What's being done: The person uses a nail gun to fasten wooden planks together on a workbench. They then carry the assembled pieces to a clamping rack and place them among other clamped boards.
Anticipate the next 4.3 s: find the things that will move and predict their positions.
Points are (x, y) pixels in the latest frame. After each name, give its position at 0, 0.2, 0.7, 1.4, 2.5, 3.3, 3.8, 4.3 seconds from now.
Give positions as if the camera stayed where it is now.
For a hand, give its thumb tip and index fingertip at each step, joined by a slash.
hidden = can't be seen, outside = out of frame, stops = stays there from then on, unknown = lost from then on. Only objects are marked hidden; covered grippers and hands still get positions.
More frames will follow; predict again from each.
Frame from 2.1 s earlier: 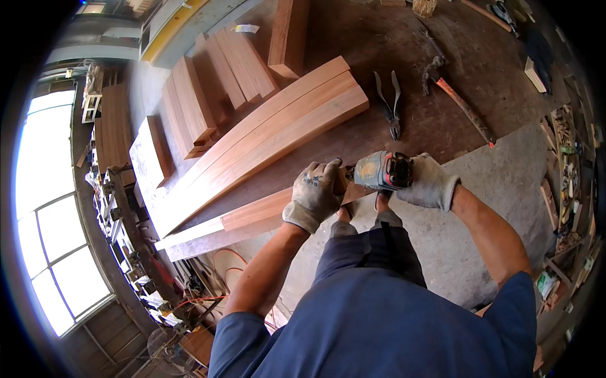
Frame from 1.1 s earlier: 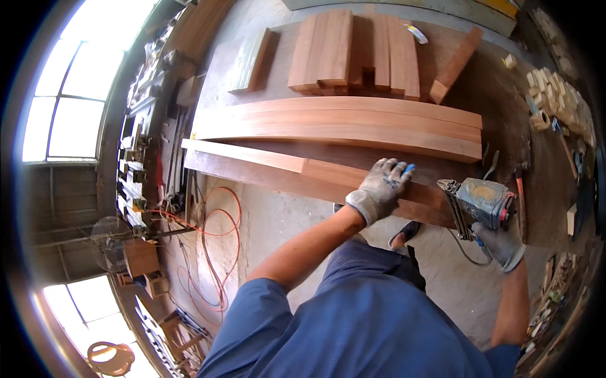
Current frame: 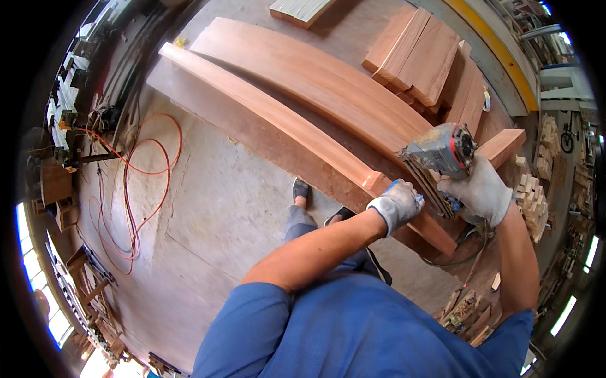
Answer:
grey pneumatic nail gun: (440, 153) (408, 135) (371, 129) (354, 134) (341, 141) (510, 258) (477, 265) (466, 245)
long curved plank with short block attached: (327, 151) (325, 151) (323, 149) (321, 149) (320, 148) (360, 169) (380, 181) (333, 169)
left hand: (413, 207)/(412, 204) (415, 207)/(413, 205) (414, 209)/(414, 205) (412, 211)/(414, 206) (416, 210)/(415, 207) (380, 186)/(390, 181) (370, 187)/(382, 179) (340, 174)/(346, 169)
right hand: (444, 184)/(442, 174) (428, 172)/(431, 166) (412, 162)/(414, 154) (405, 164)/(412, 152) (402, 161)/(412, 149) (479, 263)/(483, 250) (455, 265)/(459, 266) (450, 249)/(462, 244)

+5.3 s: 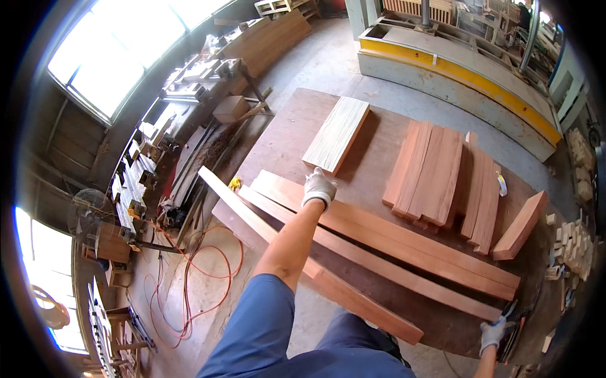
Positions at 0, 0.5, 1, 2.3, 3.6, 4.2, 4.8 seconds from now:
long curved reddish plank: (358, 255) (355, 266) (354, 268) (345, 273) (349, 277) (353, 269) (384, 274)
short reddish board with pale glued edge: (326, 131) (330, 130) (332, 131) (333, 121) (333, 117) (325, 129) (503, 257)
short reddish board with pale glued edge: (336, 134) (339, 133) (343, 133) (343, 123) (349, 116) stops
short reddish board with pale glued edge: (347, 137) (350, 137) (354, 135) (354, 126) (358, 122) stops
left hand: (334, 184)/(319, 173) (349, 177)/(336, 175) (353, 175)/(339, 172) (320, 165)/(318, 161) (329, 153)/(313, 144) (306, 154)/(309, 157) (432, 317)/(441, 300)
right hand: (482, 327)/(496, 314) (469, 336)/(485, 324) (470, 334)/(488, 325) (469, 339)/(491, 330) (470, 340)/(492, 331) (462, 331)/(483, 324) (479, 322)/(484, 307)

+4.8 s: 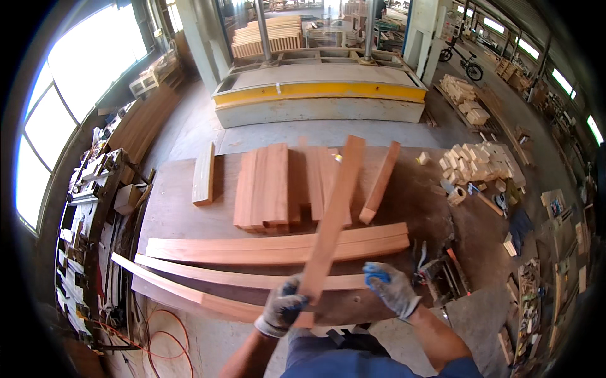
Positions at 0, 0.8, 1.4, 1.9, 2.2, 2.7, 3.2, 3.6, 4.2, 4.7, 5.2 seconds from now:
grey pneumatic nail gun: (435, 273) (435, 273) (435, 273) (435, 273) (435, 273) (426, 273) (441, 270) (411, 281) (405, 280) (397, 283) (397, 282)
long curved reddish plank: (251, 281) (282, 283) (291, 282) (290, 283) (291, 282) (288, 283) (278, 284) stops
short reddish board with pale glued edge: (332, 217) (353, 287) (337, 281) (337, 281) (338, 281) (330, 285) (319, 288) stops
left hand: (299, 296)/(309, 281) (378, 302)/(386, 275) (338, 289)/(343, 271) (333, 292)/(338, 272) (355, 294)/(359, 263) (359, 292)/(366, 271) (355, 296)/(360, 273) stops
right hand: (368, 282)/(373, 267) (393, 311)/(398, 292) (399, 298)/(401, 280) (393, 312)/(395, 298) (410, 303)/(417, 287) (421, 299)/(434, 277) (433, 297)/(435, 282) (408, 298)/(403, 293) (404, 298)/(400, 295) (398, 298)/(394, 295) (397, 297)/(396, 295)

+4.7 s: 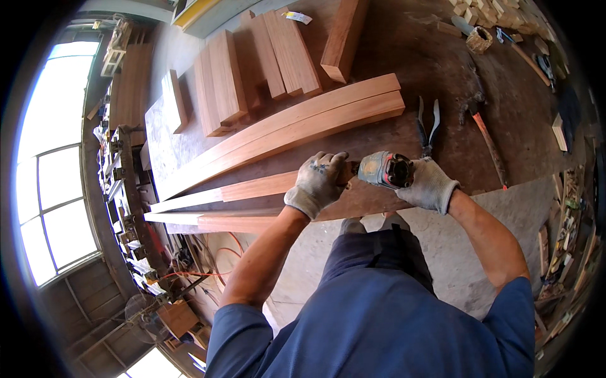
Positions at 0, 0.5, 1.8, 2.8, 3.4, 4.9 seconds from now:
grey pneumatic nail gun: (384, 170) (384, 169) (385, 169) (386, 167) (384, 165) (400, 171)
right hand: (399, 186)/(396, 179) (399, 184)/(399, 180) (400, 186)/(400, 180) (403, 183)/(401, 178) (400, 181)/(401, 176) (413, 188)/(408, 180)

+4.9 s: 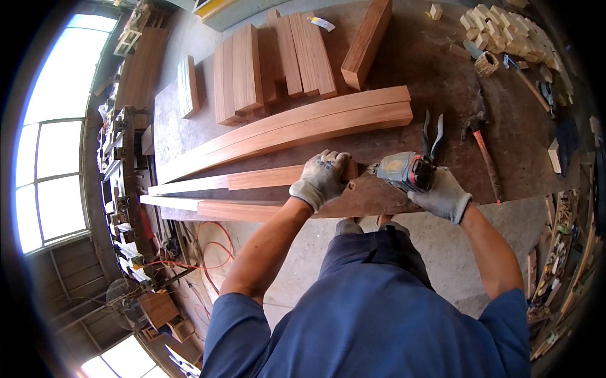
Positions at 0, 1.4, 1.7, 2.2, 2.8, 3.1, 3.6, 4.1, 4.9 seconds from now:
grey pneumatic nail gun: (405, 172) (325, 149) (197, 157) (177, 170) (183, 179) (187, 182) (190, 185) (190, 185) (190, 147)
long curved reddish plank: (239, 181) (256, 171) (275, 169) (269, 170) (274, 166) (273, 166) (273, 166) (272, 166) (266, 176)
short reddish board with pale glued edge: (293, 176) (323, 167) (348, 162) (344, 164) (356, 163) (355, 161) (352, 161) (351, 162) (335, 169)
left hand: (348, 181)/(346, 158) (302, 172)/(306, 154) (323, 160)/(327, 156) (315, 151)/(322, 147) (329, 155)/(332, 155) (328, 158)/(331, 155) (326, 162)/(327, 157) (324, 162)/(326, 157) (306, 171)/(310, 158)
right hand: (415, 191)/(410, 184) (388, 163)/(388, 136) (283, 148)/(284, 130) (243, 157)/(253, 147) (240, 159)/(250, 142) (240, 155)/(248, 141) (241, 153)/(247, 137) (240, 152)/(247, 136) (279, 151)/(292, 128)

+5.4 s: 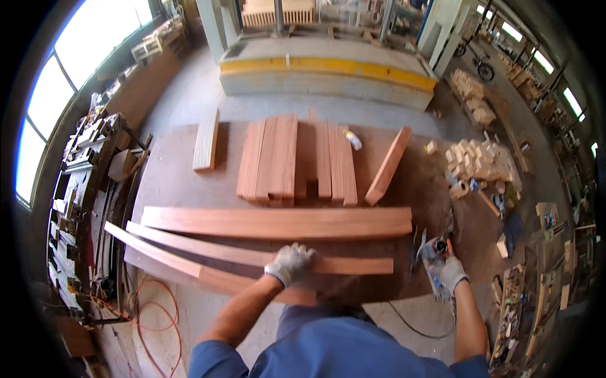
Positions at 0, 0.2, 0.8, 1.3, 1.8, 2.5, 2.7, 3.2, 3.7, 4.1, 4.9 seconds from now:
grey pneumatic nail gun: (436, 254) (436, 255) (427, 264) stops
long curved reddish plank: (258, 258) (237, 256) (220, 254) (237, 264) stops
long curved reddish plank: (276, 230) (276, 230) (276, 230) (273, 245) (271, 263) (271, 254) stops
short reddish board with pale glued edge: (333, 266) (313, 265) (285, 262) (290, 266) stops
short reddish board with pale glued edge: (202, 140) (202, 140) (202, 140) (202, 140) (204, 141) (207, 157) (209, 162) (207, 162) (217, 151) (277, 156) (300, 155)
short reddish board with pale glued edge: (211, 140) (211, 140) (211, 140) (211, 140) (214, 140) (222, 154) (226, 159) (227, 160) (260, 158) (366, 174) (374, 209)
left hand: (303, 263)/(308, 255) (278, 264)/(283, 256) (252, 261)/(257, 255) (247, 242)/(243, 217) (220, 173)/(192, 169) (223, 179)/(208, 185) (200, 181)/(212, 184) (202, 181)/(215, 176) (207, 176)/(220, 173) (243, 176)/(258, 177) (356, 220)/(373, 189)
right hand: (431, 270)/(435, 262) (432, 271)/(438, 265) (406, 239)/(417, 222) (395, 256)/(406, 234) (412, 258)/(422, 235) (231, 170)/(222, 183) (232, 168)/(223, 178) (233, 165)/(229, 176) (286, 172)/(269, 185) (406, 218)/(375, 219) (423, 245)/(423, 213)

